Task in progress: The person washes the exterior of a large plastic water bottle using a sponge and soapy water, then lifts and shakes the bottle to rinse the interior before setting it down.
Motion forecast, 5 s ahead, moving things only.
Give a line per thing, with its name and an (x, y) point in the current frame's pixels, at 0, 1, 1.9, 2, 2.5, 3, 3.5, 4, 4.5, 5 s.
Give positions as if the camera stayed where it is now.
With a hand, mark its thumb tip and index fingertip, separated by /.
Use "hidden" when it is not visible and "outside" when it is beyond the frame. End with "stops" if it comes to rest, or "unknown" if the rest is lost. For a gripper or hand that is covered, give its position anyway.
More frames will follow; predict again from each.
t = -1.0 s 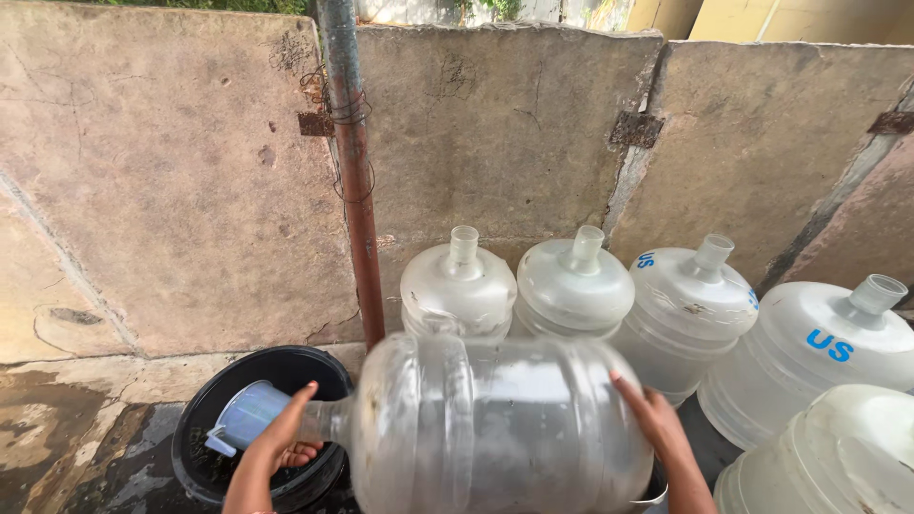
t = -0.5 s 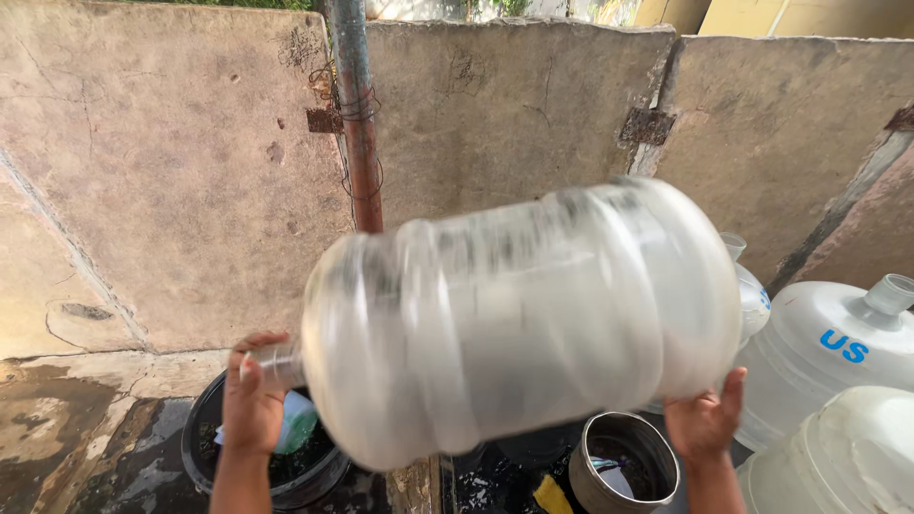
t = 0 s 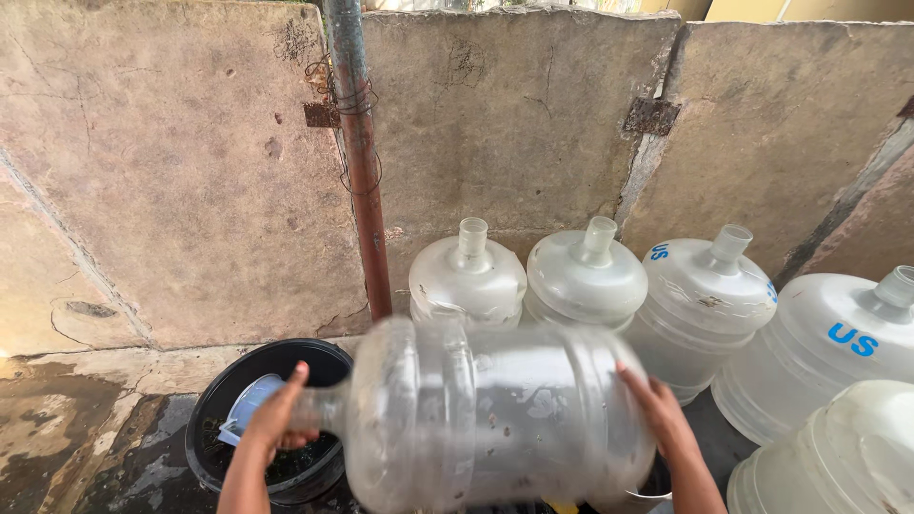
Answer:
large clear plastic water bottle: (488, 414) (501, 417) (501, 368) (498, 410) (506, 316) (496, 412) (522, 317) (502, 396) (525, 308) (481, 372)
left hand: (300, 370)/(302, 391) (300, 367)/(320, 396) (305, 365)/(310, 375) (317, 374)/(321, 405) (289, 365)/(278, 355) (309, 374)/(316, 403) (285, 361)/(283, 359) (314, 368)/(323, 398) (287, 365)/(281, 358) (218, 404)/(227, 360)
right hand: (641, 366)/(638, 371) (653, 371)/(655, 368) (685, 357)/(654, 337) (645, 368)/(639, 368) (740, 368)/(691, 335) (638, 373)/(643, 368) (718, 374)/(685, 334) (650, 364)/(645, 368) (724, 362)/(699, 322) (671, 377)/(630, 354)

